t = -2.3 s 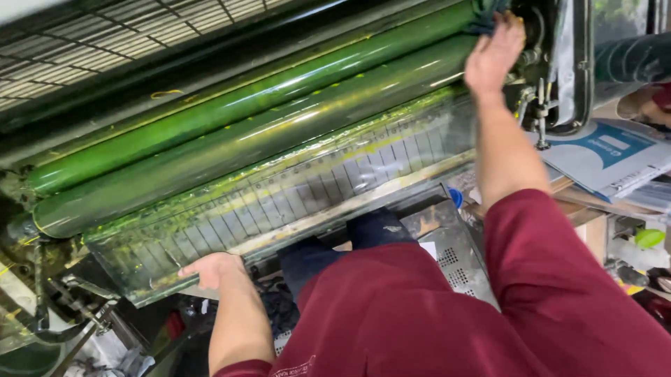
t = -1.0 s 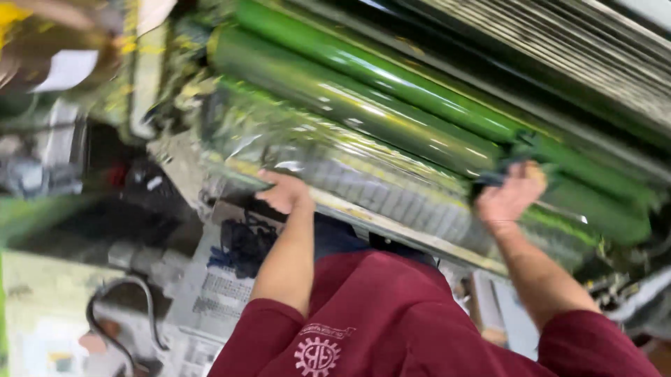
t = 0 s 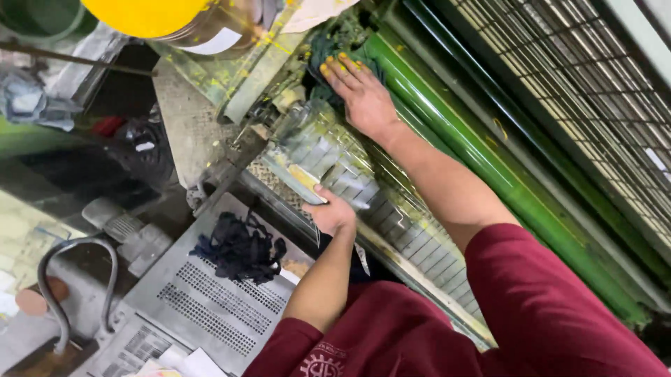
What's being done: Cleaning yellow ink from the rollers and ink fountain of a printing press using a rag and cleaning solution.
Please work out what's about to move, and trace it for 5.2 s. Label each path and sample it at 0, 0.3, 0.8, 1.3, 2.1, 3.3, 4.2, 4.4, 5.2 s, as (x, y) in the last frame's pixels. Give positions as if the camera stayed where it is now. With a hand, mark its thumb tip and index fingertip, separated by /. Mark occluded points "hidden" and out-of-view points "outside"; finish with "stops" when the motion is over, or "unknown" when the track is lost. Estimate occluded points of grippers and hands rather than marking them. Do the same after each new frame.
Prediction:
dark ink-stained rag: (331, 65) (363, 90) (439, 175) (255, 137) (255, 117) (339, 92) (338, 76) (340, 85) (419, 153)
olive-green ink fountain roller: (461, 178) (461, 178) (461, 178) (460, 191) (469, 201) (460, 202) stops
dark metal crank lever: (270, 110) (270, 110) (255, 121) (239, 132) (249, 124) hidden hidden hidden hidden
left hand: (318, 186)/(311, 207) (320, 188)/(308, 208) (313, 199)/(303, 219) (316, 186)/(310, 205) (319, 188)/(313, 208) (317, 188)/(309, 209) (318, 185)/(314, 206) (318, 185)/(311, 206) (319, 188)/(307, 207)
right hand: (350, 98)/(329, 66) (375, 121)/(368, 81) (435, 204)/(436, 170) (282, 137)/(246, 91) (257, 122)/(253, 97) (350, 113)/(355, 61) (356, 103)/(350, 59) (353, 116)/(337, 73) (428, 170)/(434, 134)

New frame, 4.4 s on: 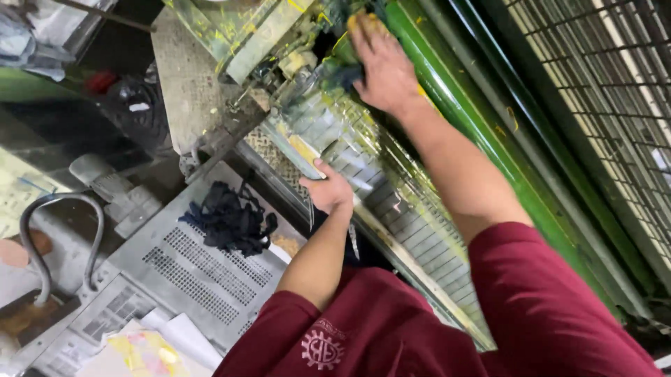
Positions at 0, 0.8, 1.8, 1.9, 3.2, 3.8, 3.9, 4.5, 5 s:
dark ink-stained rag: (348, 54) (422, 136) (542, 270) (547, 266) (588, 335) (595, 340) (604, 349) (560, 295) (607, 323)
left hand: (315, 161)/(306, 182) (316, 164)/(301, 183) (311, 169)/(292, 188) (311, 168)/(293, 187) (311, 166)/(290, 180) (314, 171)/(299, 186) (313, 172)/(295, 186) (320, 177)/(310, 190) (305, 168)/(295, 178)
right hand: (359, 89)/(346, 40) (429, 154)/(440, 117) (526, 281)/(546, 267) (523, 270)/(547, 268) (571, 340)/(596, 332) (578, 353)/(623, 349) (589, 362)/(636, 361) (548, 296)/(542, 300) (587, 318)/(590, 316)

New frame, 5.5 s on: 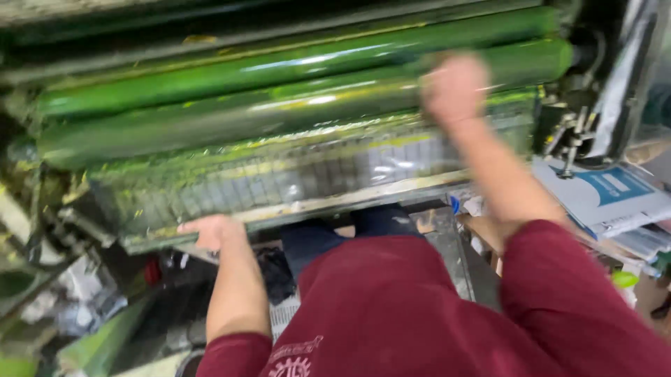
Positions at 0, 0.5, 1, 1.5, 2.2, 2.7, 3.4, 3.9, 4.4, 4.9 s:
dark ink-stained rag: (435, 65) (242, 106) (317, 84) (25, 143) (28, 134) (30, 130) (190, 116) (385, 72) (393, 69) (31, 240)
olive-green ink fountain roller: (309, 107) (309, 107) (309, 107) (309, 107) (309, 107) (309, 107) (309, 107) (309, 107) (309, 107) (257, 122)
dark metal crank lever: (36, 220) (36, 220) (36, 220) (36, 220) (36, 220) (36, 220) (36, 220) (36, 220) (41, 226) (46, 232)
left hand: (178, 226)/(202, 242) (175, 230)/(199, 245) (183, 224)/(207, 237) (180, 220)/(204, 233) (176, 216)/(199, 231) (174, 210)/(200, 222) (181, 221)/(203, 236) (177, 226)/(203, 244) (176, 228)/(202, 241) (180, 221)/(203, 238)
right hand: (430, 83)/(437, 87) (258, 120)/(254, 102) (318, 100)/(315, 79) (59, 153)/(17, 134) (77, 165)/(68, 158) (55, 134)/(27, 109) (210, 133)/(200, 116) (380, 90)/(389, 95) (385, 91)/(397, 70) (63, 235)/outside

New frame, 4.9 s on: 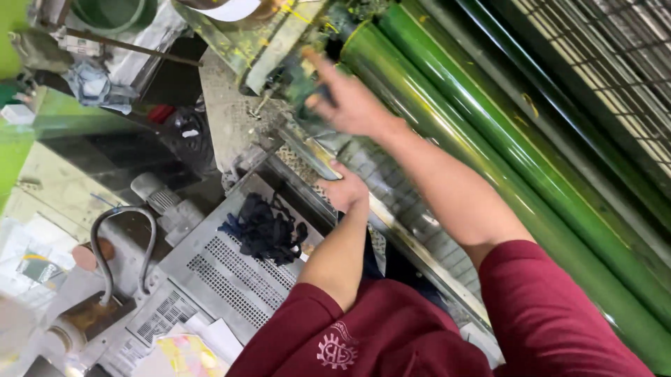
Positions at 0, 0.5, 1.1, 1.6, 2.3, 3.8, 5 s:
dark ink-stained rag: (304, 86) (293, 38) (272, 99) (391, 44) (525, 200) (574, 256) outside
dark metal crank lever: (294, 82) (292, 39) (276, 90) (279, 82) (283, 69) stops
left hand: (332, 161)/(320, 183) (331, 156)/(323, 176) (328, 160)/(315, 182) (329, 157)/(319, 178) (326, 164)/(315, 184) (317, 161)/(302, 180) (318, 166)/(311, 181)
right hand: (318, 105)/(313, 52) (295, 44)/(293, 17) (275, 111)/(268, 71) (374, 69)/(383, 35) (504, 199)/(524, 184) (557, 250)/(566, 248) (661, 362)/outside

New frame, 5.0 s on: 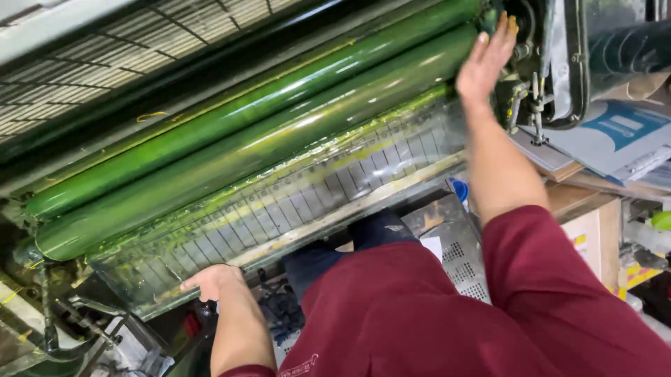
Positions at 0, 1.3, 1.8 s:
dark ink-stained rag: (493, 23) (262, 136) (31, 253)
right hand: (479, 38)/(502, 16) (267, 155)/(253, 129) (59, 267)/(23, 254)

